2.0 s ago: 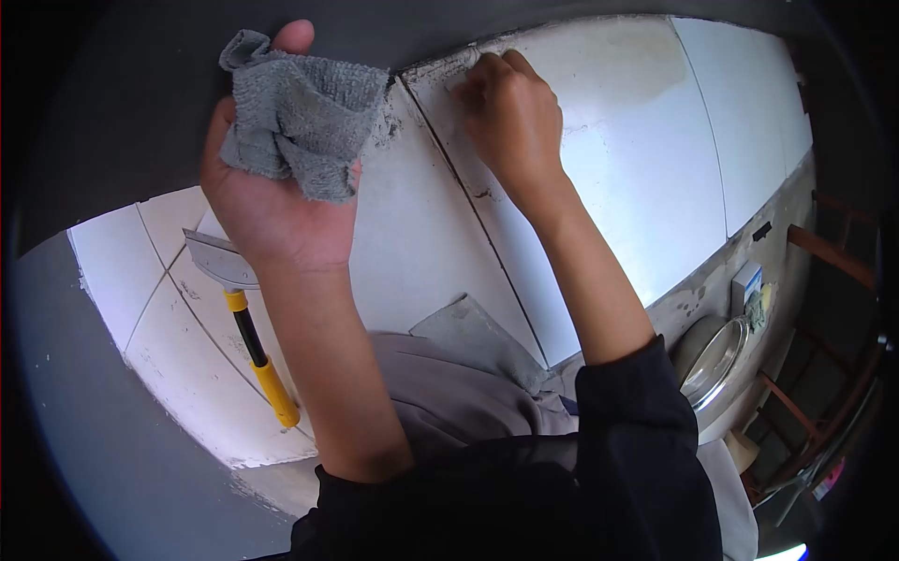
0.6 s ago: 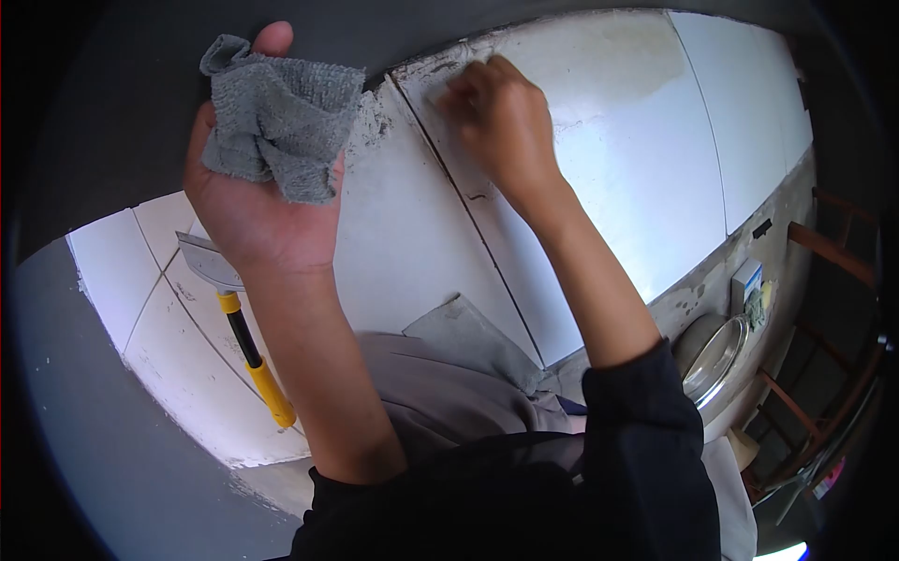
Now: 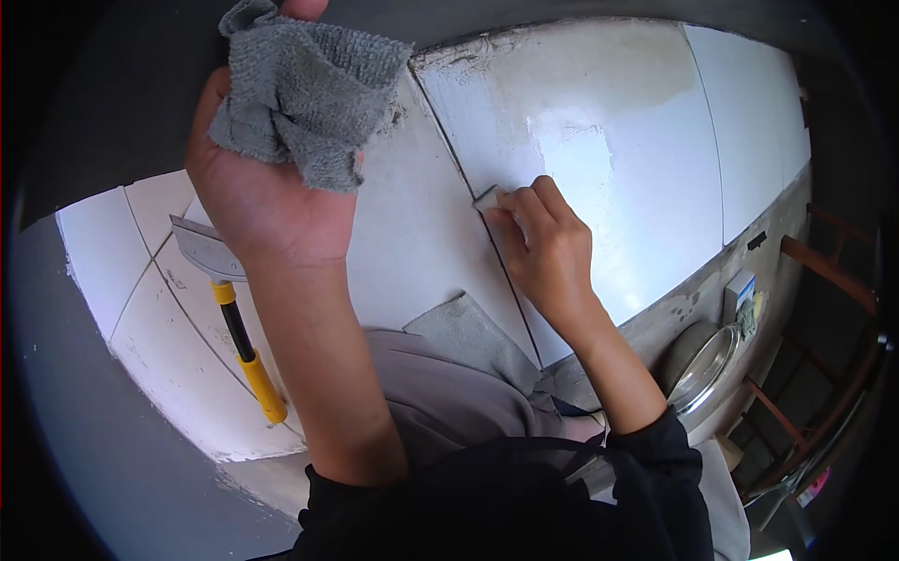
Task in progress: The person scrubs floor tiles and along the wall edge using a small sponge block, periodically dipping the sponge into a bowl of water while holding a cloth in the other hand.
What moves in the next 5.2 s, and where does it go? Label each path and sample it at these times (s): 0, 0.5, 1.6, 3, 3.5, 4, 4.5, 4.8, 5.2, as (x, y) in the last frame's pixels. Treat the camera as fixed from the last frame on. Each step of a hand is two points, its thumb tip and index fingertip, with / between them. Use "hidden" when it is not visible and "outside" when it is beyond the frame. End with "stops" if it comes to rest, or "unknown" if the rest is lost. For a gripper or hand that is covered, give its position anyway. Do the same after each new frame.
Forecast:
gray cloth: (309, 93) (301, 95) (315, 81) (360, 60) (371, 68) (388, 69) (389, 75) stops
small white sponge block: (490, 201) (459, 151) (575, 212) (703, 361) (730, 337) (530, 150) (536, 160) stops
left hand: (218, 74)/(275, 10) (218, 81)/(271, 16) (228, 66)/(256, 21) (327, 30)/outside (323, 41)/outside (313, 33)/outside (313, 46)/outside stops
right hand: (499, 206)/(504, 203) (465, 158)/(473, 155) (579, 211)/(579, 202) (695, 362)/(708, 357) (728, 340)/(732, 331) (528, 167)/(540, 144) (525, 191)/(542, 148) (539, 183)/(547, 142) (545, 182)/(545, 151)

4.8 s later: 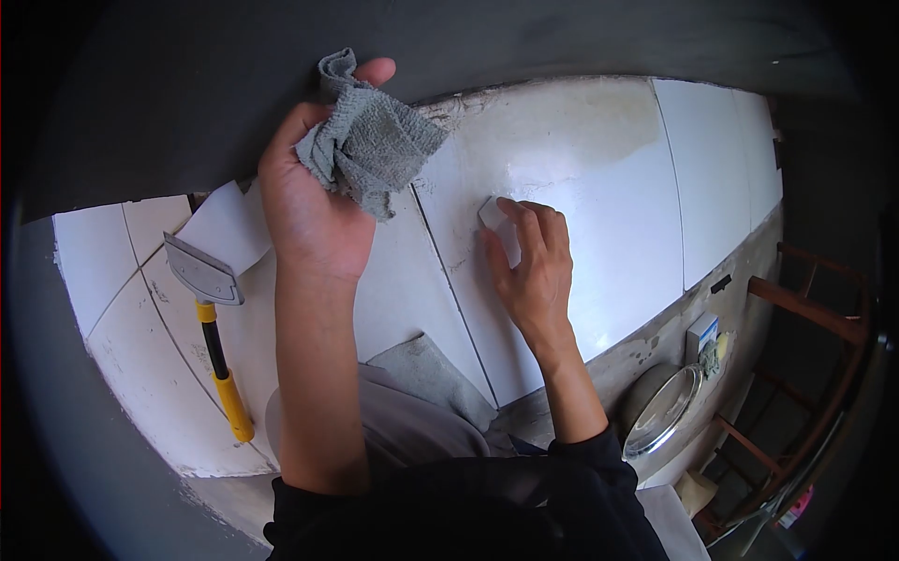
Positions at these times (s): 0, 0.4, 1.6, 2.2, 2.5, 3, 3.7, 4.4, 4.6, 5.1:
gray cloth: (368, 139) (366, 139) (364, 144) (340, 149) (342, 149) (336, 149) (343, 149) stops
small white sponge block: (493, 213) (494, 214) (470, 220) (492, 102) (439, 152) (494, 96) (480, 126) (494, 104) (497, 101) (485, 104)
left hand: (309, 108)/(352, 66) (303, 106)/(349, 61) (300, 107)/(351, 68) (283, 110)/(336, 69) (284, 110)/(335, 69) (273, 116)/(323, 69) (286, 121)/(325, 77) (286, 124)/(327, 77) (285, 124)/(326, 81) (277, 114)/(335, 73)
right hand: (496, 236)/(505, 199) (502, 235)/(503, 207) (480, 222)/(481, 213) (495, 116)/(495, 112) (457, 160)/(458, 152) (497, 100)/(503, 100) (484, 130)/(485, 115) (493, 109)/(506, 90) (494, 108)/(508, 89) (476, 107)/(488, 92)

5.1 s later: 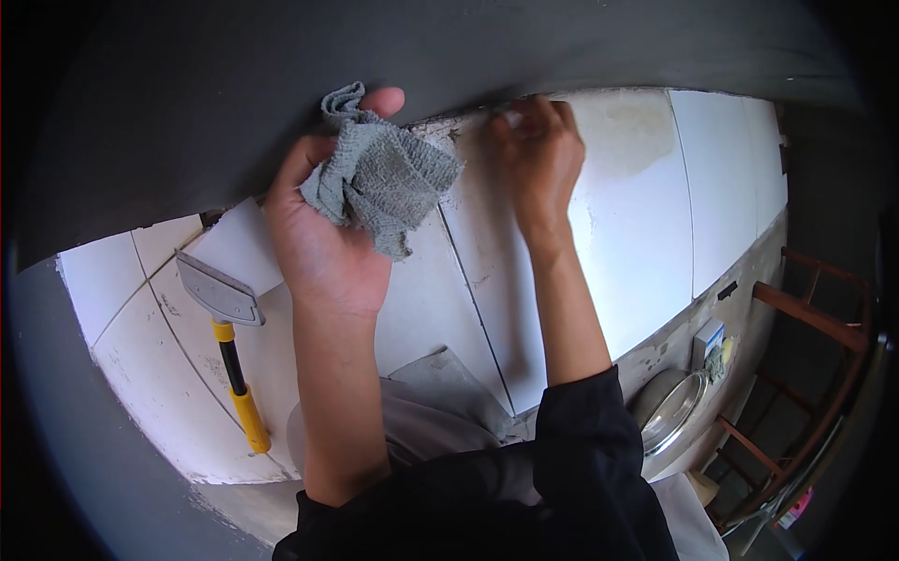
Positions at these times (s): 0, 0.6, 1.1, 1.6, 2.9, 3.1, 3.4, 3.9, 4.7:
gray cloth: (378, 173) (371, 175) (371, 176) (367, 177) (366, 178) (365, 178) (366, 177) (376, 181) (345, 189)
small white sponge block: (511, 118) (523, 115) (493, 125) (533, 115) (520, 117) (515, 123) (503, 135) (509, 127) (489, 133)
left hand: (301, 131)/(365, 87) (294, 134)/(353, 85) (296, 134)/(353, 92) (290, 144)/(342, 96) (283, 145)/(336, 95) (285, 141)/(338, 92) (284, 139)/(337, 92) (296, 146)/(353, 97) (262, 162)/(320, 101)
right hand: (503, 121)/(515, 106) (511, 116)/(523, 106) (492, 120)/(502, 110) (524, 107)/(535, 101) (506, 111)/(520, 102) (501, 117)/(513, 106) (494, 136)/(504, 124) (501, 133)/(512, 117) (485, 145)/(495, 117)

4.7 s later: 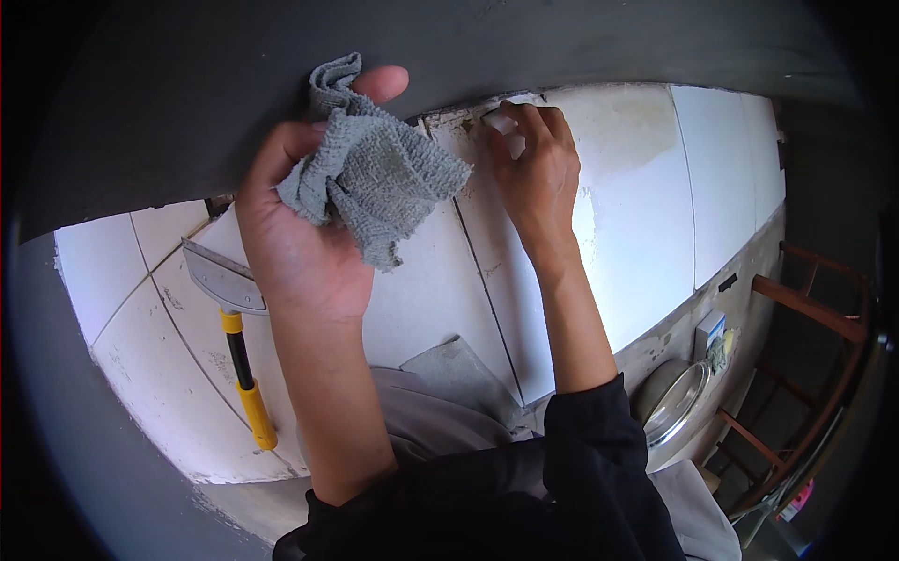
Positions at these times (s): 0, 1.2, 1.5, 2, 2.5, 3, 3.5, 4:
small white sponge block: (501, 123) (477, 142) (486, 153) (482, 127) (489, 124) (518, 102) (502, 111) (441, 121)
left hand: (288, 139)/(349, 81) (292, 136)/(349, 76) (286, 135)/(343, 74) (279, 126)/(349, 77) (278, 117)/(346, 69) (278, 117)/(351, 76) (280, 114)/(343, 71) (287, 116)/(345, 71)
right hand: (497, 135)/(507, 108) (489, 141)/(498, 144) (500, 153)/(506, 152) (496, 133)/(502, 131) (499, 127)/(501, 129) (525, 105)/(534, 114) (506, 113)/(517, 120) (456, 125)/(468, 123)

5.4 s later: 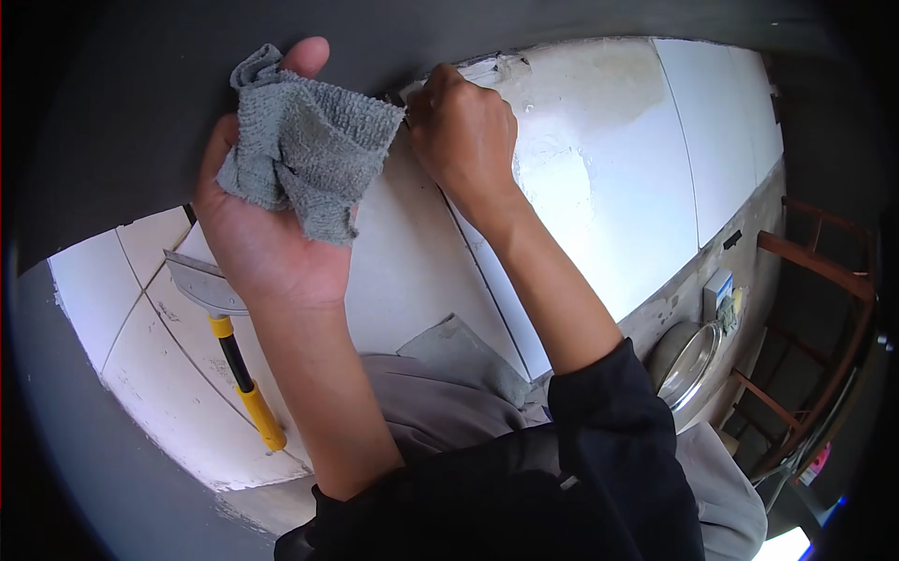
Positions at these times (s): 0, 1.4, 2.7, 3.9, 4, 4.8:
small white sponge block: (413, 95) (485, 65) (473, 73) (476, 84) (478, 133) (483, 101)
left hand: (227, 113)/(285, 53) (224, 114)/(282, 55) (230, 112)/(282, 56) (245, 101)/(302, 50) stops
right hand: (425, 94)/(440, 95) (493, 69)/(502, 66) (482, 79)/(491, 83) (485, 82)/(498, 91) (489, 138)/(502, 147) (490, 108)/(504, 115)

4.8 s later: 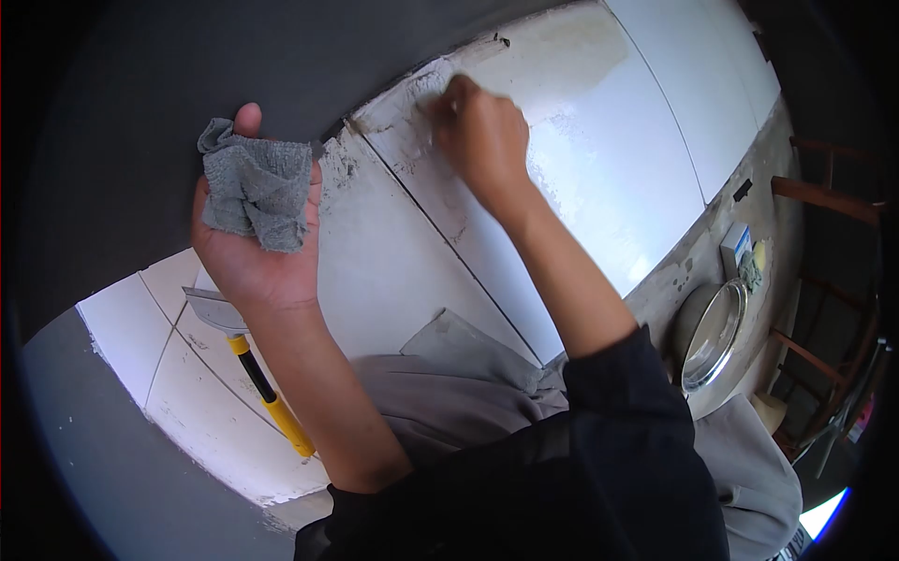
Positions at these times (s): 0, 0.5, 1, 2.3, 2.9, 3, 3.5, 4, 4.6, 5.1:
small white sponge block: (428, 104) (443, 139) (446, 151) (446, 150) (432, 91) (444, 133) (454, 175) (457, 178) (434, 102) (447, 86)
left hand: (208, 164)/(233, 113) (210, 166)/(222, 129) (210, 167)/(223, 132) (205, 167)/(233, 115) (206, 167)/(234, 117) (203, 168)/(232, 115) (204, 170)/(232, 117) (206, 168)/(232, 117) (210, 166)/(239, 116) (211, 163)/(239, 113)
right hand: (436, 109)/(452, 111) (446, 134)/(462, 135) (451, 151)/(465, 151) (448, 150)/(468, 153) (446, 94)/(458, 96) (458, 138)/(470, 138) (463, 179)/(475, 182) (466, 181)/(478, 182) (445, 104)/(454, 106) (457, 83)/(470, 87)

